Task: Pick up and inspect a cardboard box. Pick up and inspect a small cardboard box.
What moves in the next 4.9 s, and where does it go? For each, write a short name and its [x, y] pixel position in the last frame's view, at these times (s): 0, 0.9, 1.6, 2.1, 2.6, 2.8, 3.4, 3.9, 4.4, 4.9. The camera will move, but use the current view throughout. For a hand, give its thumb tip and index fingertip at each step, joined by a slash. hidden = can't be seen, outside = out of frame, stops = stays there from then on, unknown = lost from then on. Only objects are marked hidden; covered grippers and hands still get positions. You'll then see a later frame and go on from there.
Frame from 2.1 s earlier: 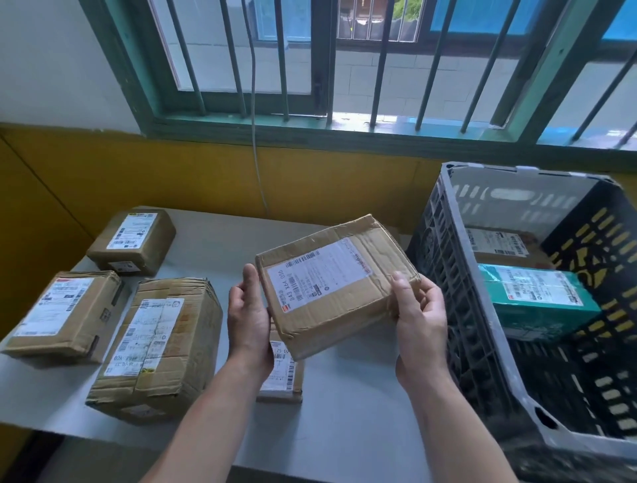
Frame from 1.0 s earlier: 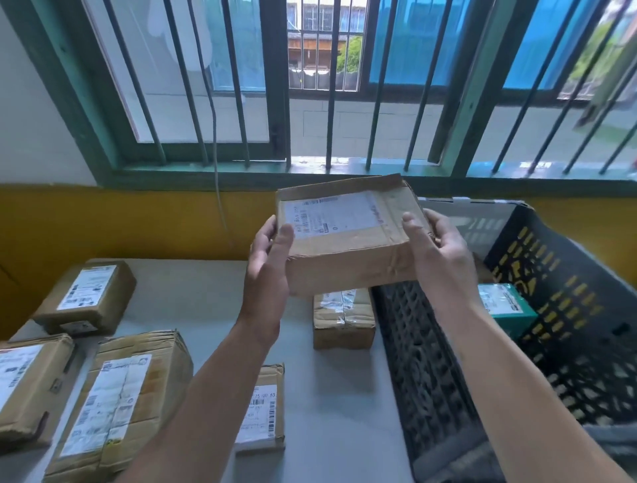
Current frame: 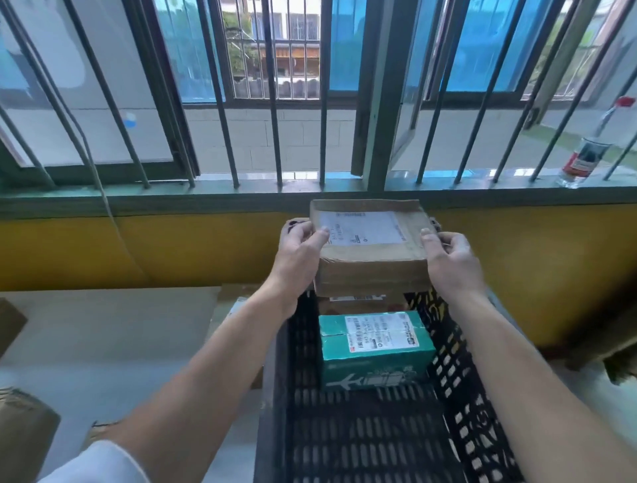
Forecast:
medium flat cardboard box with white label: [372, 245] [366, 273] [354, 281] stops
small cardboard box with white label: [99, 432] [99, 432] [99, 432] [99, 432] [99, 432] [99, 432] [90, 480] [85, 458] [87, 424] [84, 428]
left hand: [323, 229]/[328, 230] [324, 275]/[324, 262] [312, 237]/[318, 227] [175, 265]/[187, 255] [95, 360]/[107, 349] [79, 404]/[87, 389] [62, 479]/[78, 461] [63, 466]/[65, 443] [47, 450]/[77, 409] [51, 436]/[83, 387]
right hand: [427, 226]/[429, 237] [405, 265]/[404, 263] [356, 236]/[356, 227] [223, 254]/[227, 242] [141, 349]/[149, 333] [120, 400]/[136, 380] outside [93, 470]/[92, 464] [79, 444]/[122, 409] [61, 456]/[125, 400]

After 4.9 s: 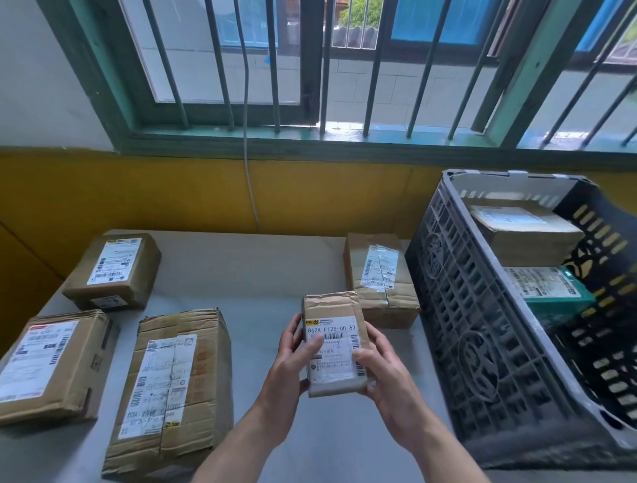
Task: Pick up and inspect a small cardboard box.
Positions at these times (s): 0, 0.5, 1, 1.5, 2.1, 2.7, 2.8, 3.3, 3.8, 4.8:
small cardboard box with white label: [334, 343] [333, 349] [336, 355] [337, 350] [335, 345] [342, 349] [342, 348] [346, 347] [346, 346] [341, 347]
left hand: [330, 344]/[313, 310] [323, 329]/[312, 300] [323, 315]/[314, 301] [319, 301]/[319, 300] [315, 293]/[321, 295] [329, 323]/[323, 288] [331, 327]/[327, 288] [335, 315]/[333, 300] [319, 298]/[333, 303] [332, 314]/[330, 303]
right hand: [349, 360]/[350, 323] [352, 344]/[351, 314] [352, 325]/[354, 313] [351, 309]/[357, 311] [353, 324]/[357, 302] [355, 324]/[349, 297] [358, 329]/[343, 301] [357, 324]/[357, 304] [357, 328]/[354, 301] [355, 328]/[355, 294]

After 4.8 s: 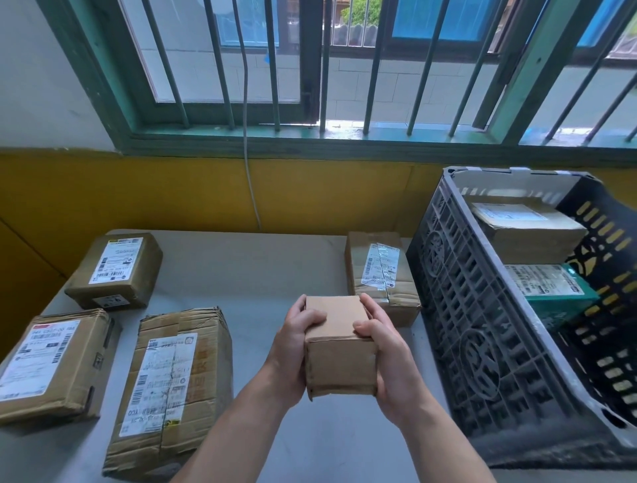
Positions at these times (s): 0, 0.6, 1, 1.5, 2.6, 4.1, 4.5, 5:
small cardboard box with white label: [339, 345] [342, 350] [341, 342] [345, 332] [337, 319] [363, 321] [359, 312] [432, 275]
left hand: [331, 311]/[329, 301] [320, 305]/[320, 297] [325, 300]/[319, 302] [334, 311]/[328, 298] [323, 302]/[337, 300] [296, 308]/[297, 286] [310, 291]/[297, 269] [373, 254]/[361, 240]
right hand: [353, 326]/[354, 292] [355, 317]/[356, 299] [350, 320]/[356, 298] [356, 313]/[360, 285] [353, 329]/[357, 294] [391, 304]/[391, 296] [392, 294]/[393, 292] [464, 261]/[460, 258]

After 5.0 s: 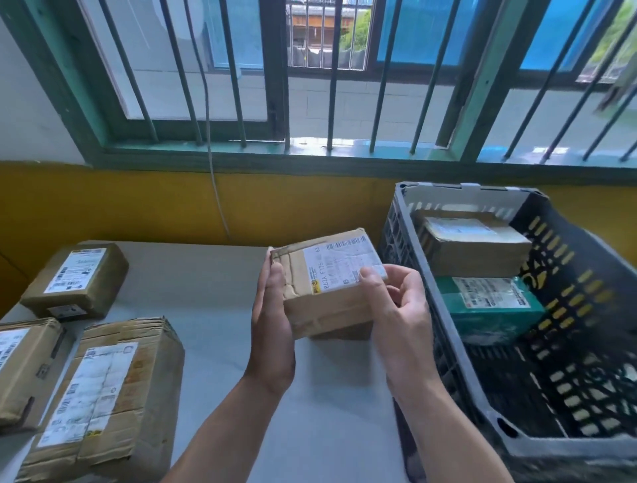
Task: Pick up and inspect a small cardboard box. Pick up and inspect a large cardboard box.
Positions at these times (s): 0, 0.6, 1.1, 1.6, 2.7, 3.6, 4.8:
small cardboard box with white label: [328, 282] [503, 231] [558, 267] [543, 306] [483, 365] [489, 366] [489, 366]
left hand: [285, 262]/[293, 250] [491, 206]/[430, 194] [547, 299]/[492, 223] [536, 331]/[493, 265] [506, 260]/[492, 252] [490, 245]/[485, 238] [277, 298]/[287, 298]
right hand: [367, 269]/[373, 268] [547, 217]/[537, 215] [611, 254]/[577, 223] [563, 326]/[529, 256] [501, 396]/[474, 328] [496, 295]/[491, 294] [288, 305]/[285, 296]

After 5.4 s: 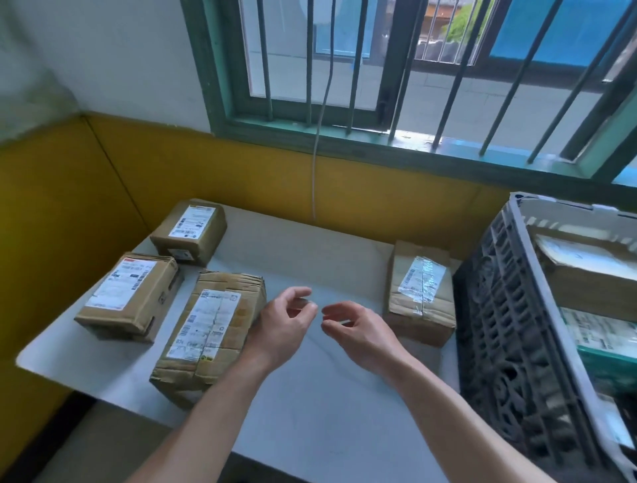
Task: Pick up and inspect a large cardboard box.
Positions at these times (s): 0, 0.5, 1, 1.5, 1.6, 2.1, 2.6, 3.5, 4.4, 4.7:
large taped cardboard box with white label: [208, 335] [208, 335] [245, 339] [292, 309] [301, 313] [312, 307] [316, 296] [311, 312] stops
left hand: [312, 301]/[311, 289] [226, 288]/[223, 269] [205, 304]/[216, 292] [256, 310]/[253, 274] [264, 313]/[259, 283] [282, 333]/[276, 279] [282, 308]/[276, 268] [283, 276]/[278, 258] [277, 260]/[274, 254] [268, 253]/[272, 261]
right hand: [324, 321]/[318, 310] [245, 318]/[261, 306] [234, 330]/[233, 324] [283, 324]/[300, 294] [288, 331]/[308, 300] [298, 333]/[326, 303] [308, 310]/[326, 295] [314, 289]/[343, 271] [308, 282]/[330, 266] [308, 284]/[333, 269]

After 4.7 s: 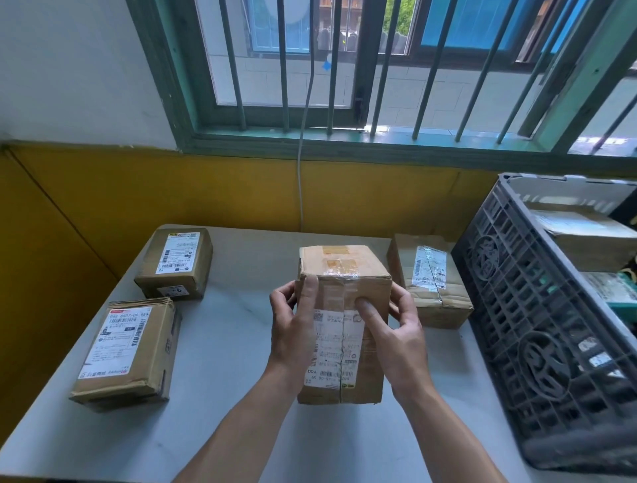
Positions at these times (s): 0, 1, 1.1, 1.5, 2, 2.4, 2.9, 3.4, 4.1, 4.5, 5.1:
large taped cardboard box with white label: [342, 324] [350, 288] [349, 287] [348, 297] [346, 306] [341, 302] [342, 295] [346, 297] [345, 318] [345, 334] [342, 327]
left hand: [315, 278]/[308, 283] [336, 291]/[308, 263] [332, 295]/[304, 258] [327, 290]/[309, 272] [324, 311]/[313, 268] [319, 286]/[304, 281] [324, 296]/[305, 283] [326, 295]/[306, 279] [334, 307]/[307, 283] [331, 297]/[305, 279] [326, 284]/[305, 275]
right hand: [358, 301]/[376, 280] [376, 291]/[384, 276] [376, 296]/[384, 278] [364, 292]/[380, 275] [363, 291]/[382, 270] [376, 292]/[381, 288] [368, 305]/[375, 293] [362, 306]/[376, 293] [355, 312]/[375, 299] [355, 307]/[372, 298] [362, 295]/[373, 290]

